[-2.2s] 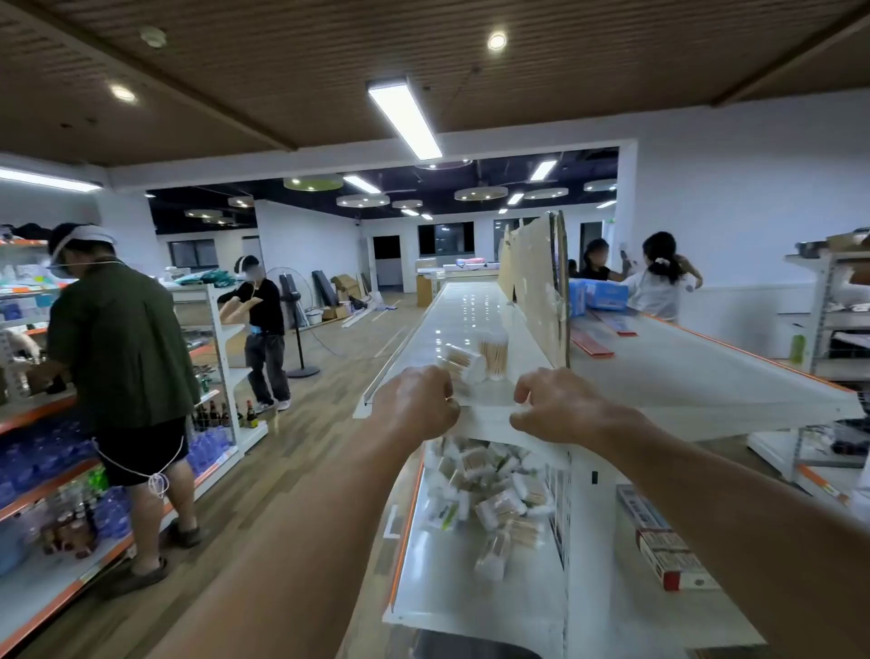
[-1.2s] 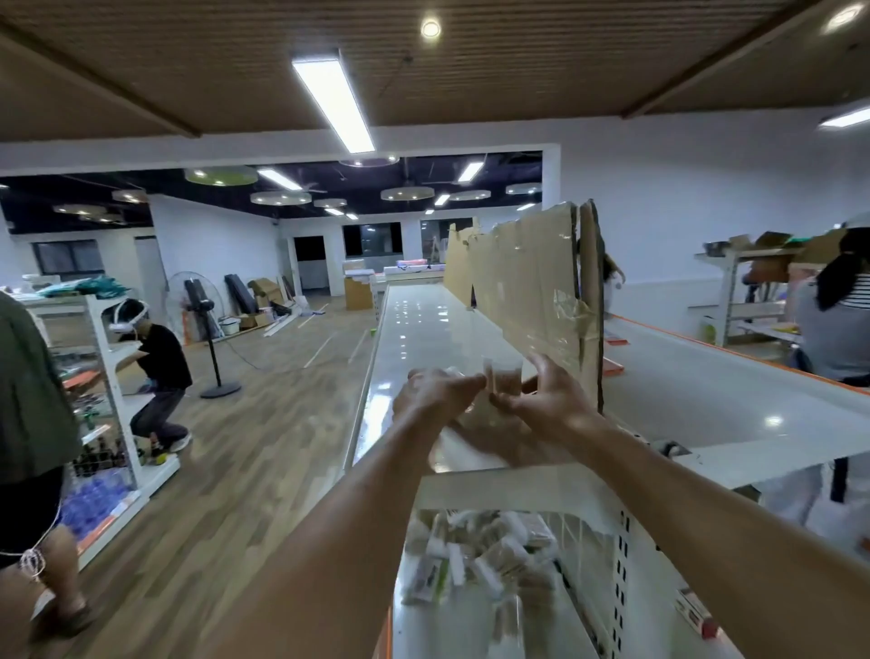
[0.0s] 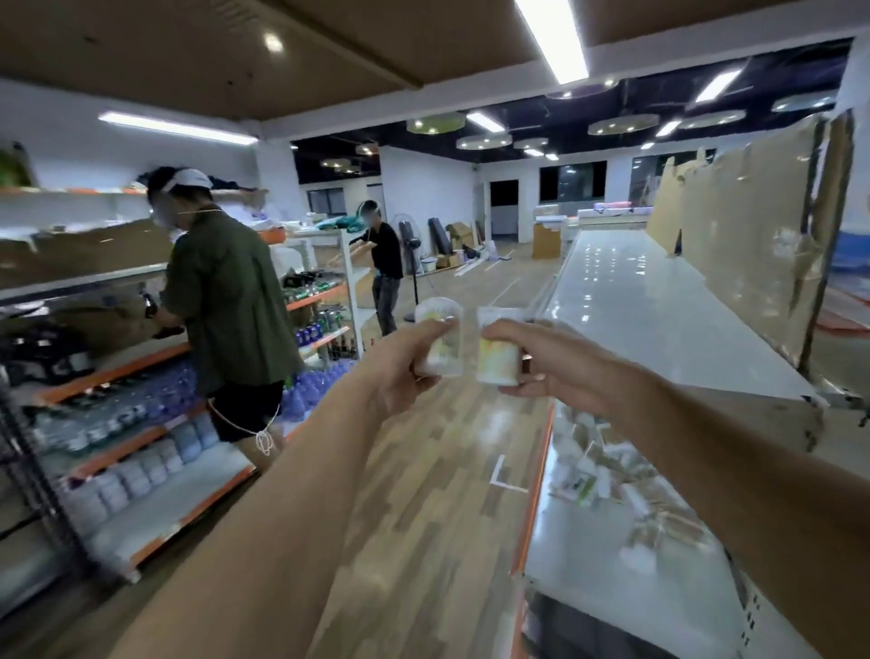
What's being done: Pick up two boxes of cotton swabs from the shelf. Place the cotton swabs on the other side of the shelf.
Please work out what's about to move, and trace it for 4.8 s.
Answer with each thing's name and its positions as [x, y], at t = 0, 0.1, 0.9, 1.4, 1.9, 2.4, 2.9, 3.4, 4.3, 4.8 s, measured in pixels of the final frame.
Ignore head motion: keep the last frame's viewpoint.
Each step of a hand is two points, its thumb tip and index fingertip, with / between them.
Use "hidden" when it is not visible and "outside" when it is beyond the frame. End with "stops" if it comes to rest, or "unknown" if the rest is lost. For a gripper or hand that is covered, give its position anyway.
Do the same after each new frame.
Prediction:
heart-shaped clear cotton swab box: [438, 337] [404, 353] [321, 370] [359, 345] [407, 301] [440, 288] [469, 275] [514, 262] [575, 271] [593, 281]
heart-shaped clear cotton swab box: [499, 347] [462, 357] [360, 370] [386, 344] [428, 300] [457, 286] [485, 275] [527, 263] [571, 267] [584, 275]
left hand: [451, 325]/[455, 331] [416, 347]/[416, 353] [328, 368]/[328, 372] [364, 344]/[364, 345] [412, 302]/[410, 299] [444, 290]/[444, 288] [471, 276]/[472, 275] [518, 263]/[518, 262] [577, 273]/[581, 273] [594, 284]/[598, 285]
right hand: [482, 335]/[484, 337] [443, 349]/[455, 349] [337, 359]/[358, 363] [375, 340]/[384, 346] [421, 298]/[427, 302] [452, 285]/[459, 289] [479, 272]/[491, 276] [525, 262]/[534, 264] [577, 268]/[579, 273] [590, 281]/[590, 283]

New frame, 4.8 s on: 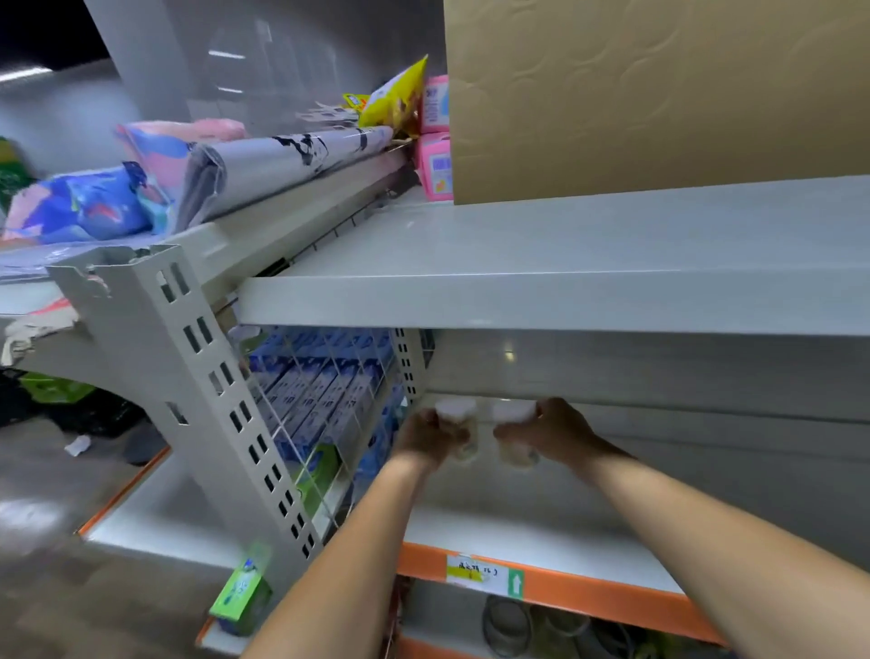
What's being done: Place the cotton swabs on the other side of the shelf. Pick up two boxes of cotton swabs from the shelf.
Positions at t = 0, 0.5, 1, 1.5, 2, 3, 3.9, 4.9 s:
heart-shaped clear cotton swab box: [457, 427] [442, 397] [440, 388] stops
heart-shaped clear cotton swab box: [515, 431] [487, 401] [477, 388] [470, 389] stops
left hand: [463, 430]/[460, 423] [447, 415]/[458, 393] [453, 402]/[437, 376] [444, 407]/[433, 399] [498, 446]/[486, 443] outside outside outside
right hand: [497, 432]/[508, 438] [467, 408]/[496, 390] [456, 393]/[488, 378] [470, 402]/[505, 386] [550, 475]/[562, 455] outside unknown

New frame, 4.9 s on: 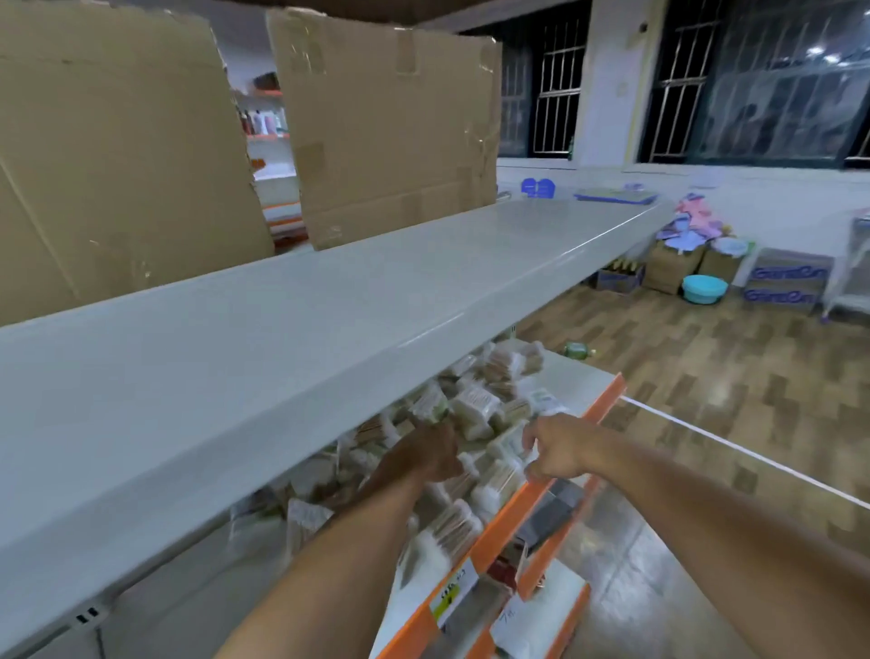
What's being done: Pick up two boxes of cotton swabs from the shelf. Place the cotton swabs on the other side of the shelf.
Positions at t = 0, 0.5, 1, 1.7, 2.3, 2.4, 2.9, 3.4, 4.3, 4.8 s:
heart-shaped clear cotton swab box: hidden hidden hidden [452, 408] [430, 413] [433, 417] [408, 426] [367, 495] outside hidden
heart-shaped clear cotton swab box: hidden [513, 443] [509, 445] [508, 413] [486, 413] [485, 414] [456, 410] [412, 451] outside outside
left hand: [458, 452]/[447, 447] [447, 474]/[435, 467] [458, 476]/[436, 459] [455, 393]/[437, 407] [420, 376]/[433, 382] [438, 385]/[441, 393] [407, 392]/[408, 400] [383, 474]/[370, 469] outside unknown
right hand: [523, 474]/[523, 444] [528, 433]/[496, 419] [525, 443]/[496, 414] [496, 414]/[500, 400] [474, 414]/[466, 388] [471, 417]/[461, 390] [446, 413]/[437, 387] [409, 458]/[384, 429] outside outside

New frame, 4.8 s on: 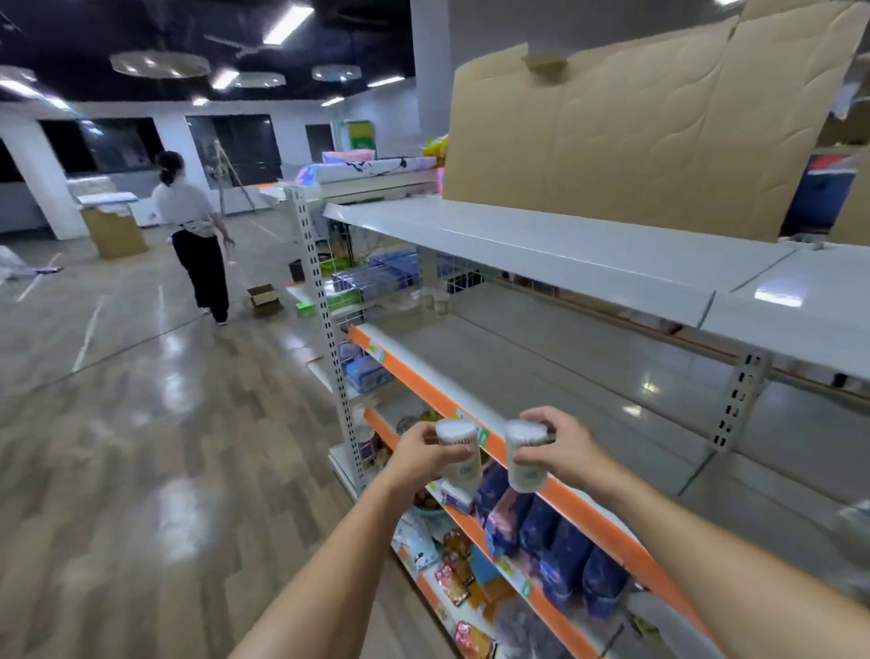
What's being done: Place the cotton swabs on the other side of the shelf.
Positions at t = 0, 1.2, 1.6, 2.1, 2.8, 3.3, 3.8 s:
heart-shaped clear cotton swab box: [459, 451] [344, 313] [344, 291] [367, 283] [383, 277] stops
heart-shaped clear cotton swab box: [526, 454] [378, 317] [363, 297] [383, 290] [399, 284] stops
left hand: [473, 448]/[456, 433] [363, 333]/[357, 325] [369, 311]/[364, 305] [392, 308]/[393, 302] [406, 298]/[406, 292] [409, 300]/[409, 294] [414, 300]/[412, 294]
right hand: [518, 460]/[521, 422] [384, 330]/[390, 318] [373, 314]/[384, 303] [397, 314]/[410, 302] [415, 308]/[427, 294] [416, 305]/[433, 290] [417, 304]/[436, 292]

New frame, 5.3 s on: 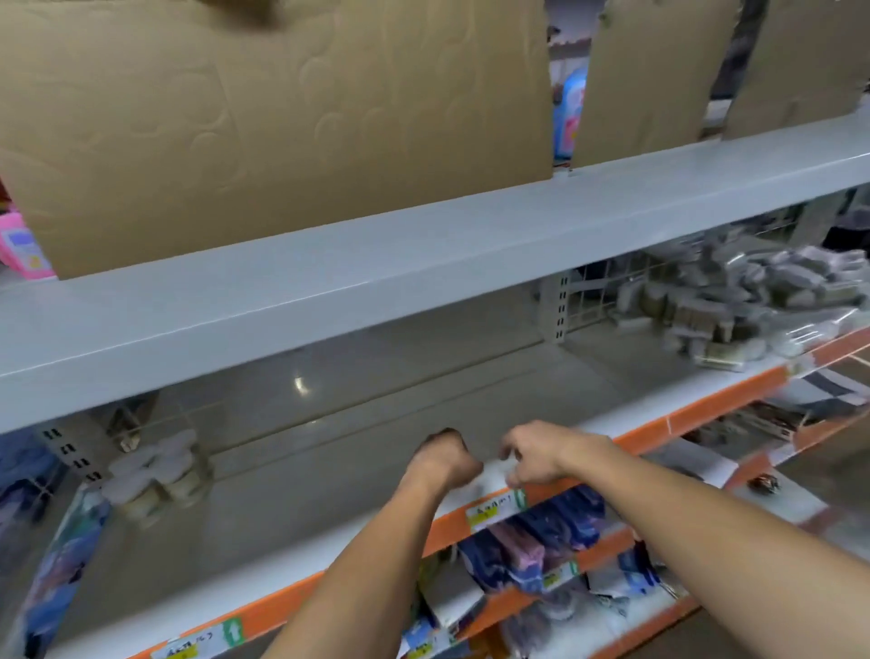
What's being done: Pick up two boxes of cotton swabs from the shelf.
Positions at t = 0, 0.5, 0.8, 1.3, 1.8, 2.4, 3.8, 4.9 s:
heart-shaped clear cotton swab box: hidden hidden hidden hidden hidden [814, 328] [808, 282] [782, 287]
heart-shaped clear cotton swab box: hidden hidden hidden hidden hidden [855, 314] [845, 290] [815, 273]
left hand: [473, 462]/[462, 469] [665, 454]/[652, 450] [742, 444]/[721, 441] [798, 362]/[788, 363] [820, 342]/[809, 338] [795, 329]/[782, 308] [824, 261]/[796, 272] [795, 270]/[776, 273]
right hand: [508, 481]/[503, 457] [698, 470]/[692, 448] [769, 463]/[766, 443] [848, 385]/[846, 384] [863, 348]/[860, 340] outside/[844, 296] [850, 280]/[841, 285] [819, 270]/[799, 276]

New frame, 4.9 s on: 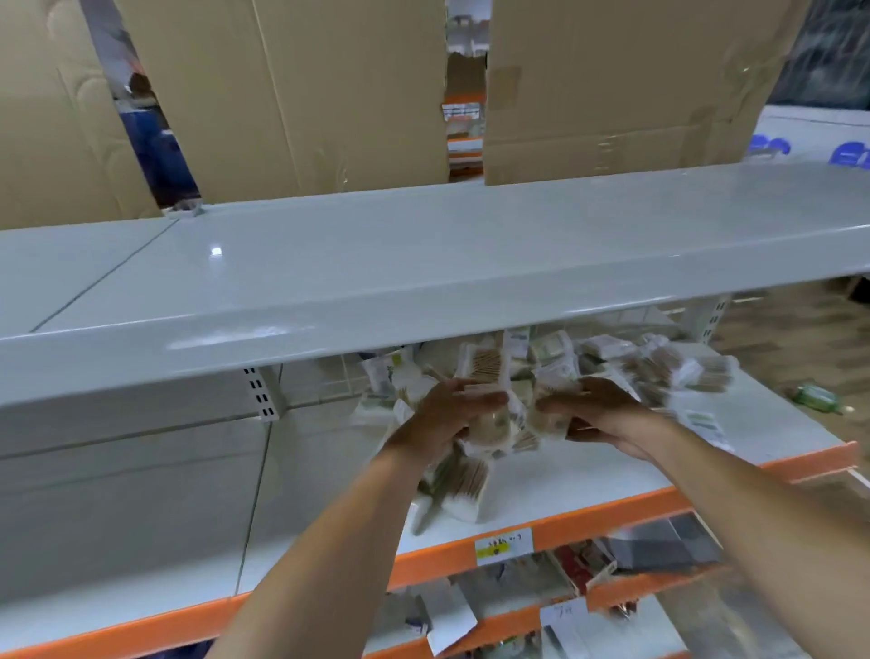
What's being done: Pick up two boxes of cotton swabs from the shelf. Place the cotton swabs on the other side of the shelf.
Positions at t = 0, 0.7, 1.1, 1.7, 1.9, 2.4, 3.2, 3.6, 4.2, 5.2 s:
heart-shaped clear cotton swab box: [489, 421] [328, 472] [153, 559] outside outside outside outside outside outside outside
heart-shaped clear cotton swab box: [551, 408] [383, 443] [233, 508] outside outside outside outside outside outside outside
left hand: [505, 401]/[503, 395] [344, 459]/[332, 453] [168, 522]/[131, 520] outside outside outside outside outside outside outside
right hand: [538, 409]/[546, 401] [365, 452]/[375, 439] [208, 528]/[225, 511] outside outside outside outside outside outside outside

